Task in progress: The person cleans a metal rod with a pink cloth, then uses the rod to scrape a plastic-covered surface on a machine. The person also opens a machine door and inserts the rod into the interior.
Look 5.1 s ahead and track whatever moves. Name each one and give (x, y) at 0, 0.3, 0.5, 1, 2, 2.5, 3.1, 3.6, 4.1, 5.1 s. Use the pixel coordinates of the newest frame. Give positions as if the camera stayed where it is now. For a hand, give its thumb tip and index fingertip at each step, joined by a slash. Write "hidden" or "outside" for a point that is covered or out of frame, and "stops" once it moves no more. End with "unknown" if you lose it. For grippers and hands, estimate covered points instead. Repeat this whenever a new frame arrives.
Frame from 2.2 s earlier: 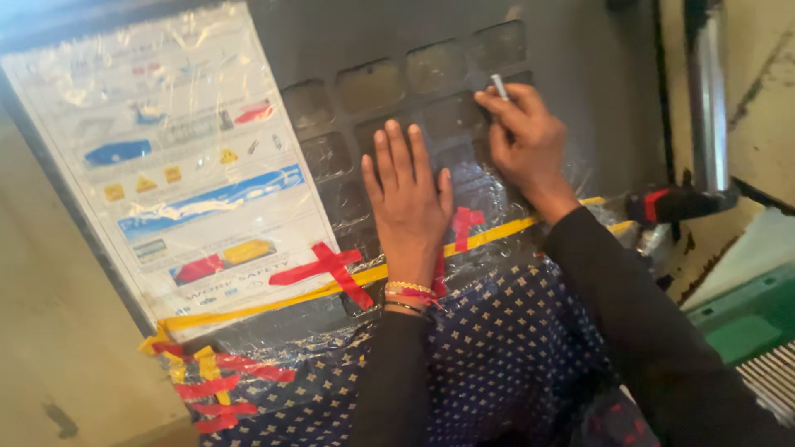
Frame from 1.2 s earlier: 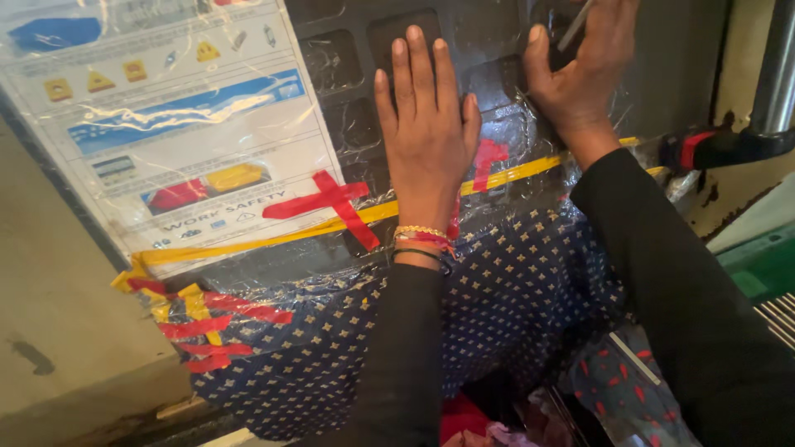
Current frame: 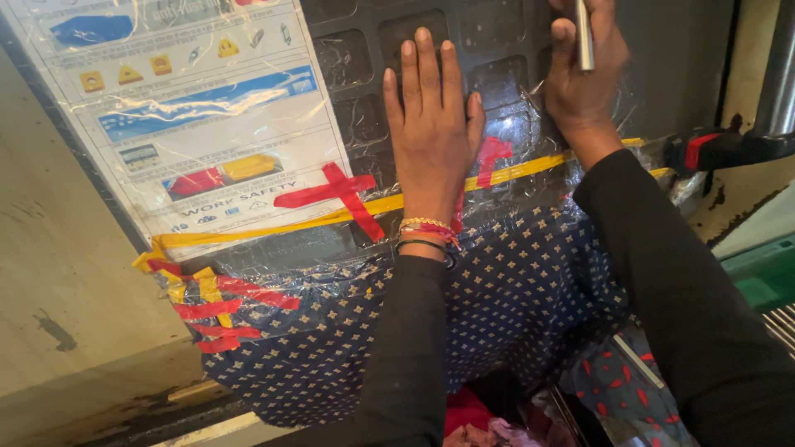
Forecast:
short silver metal rod: (584, 35) (599, 35) (606, 36) (611, 37) (612, 39) (623, 42) (620, 25) (612, 28) (603, 27) (607, 32)
right hand: (562, 23)/outside (574, 25)/(567, 15) (591, 21)/(565, 29) (599, 14)/(569, 30) (599, 21)/(567, 48) (609, 18)/(599, 6) (604, 9)/outside (591, 15)/outside (589, 14)/outside (595, 12)/outside

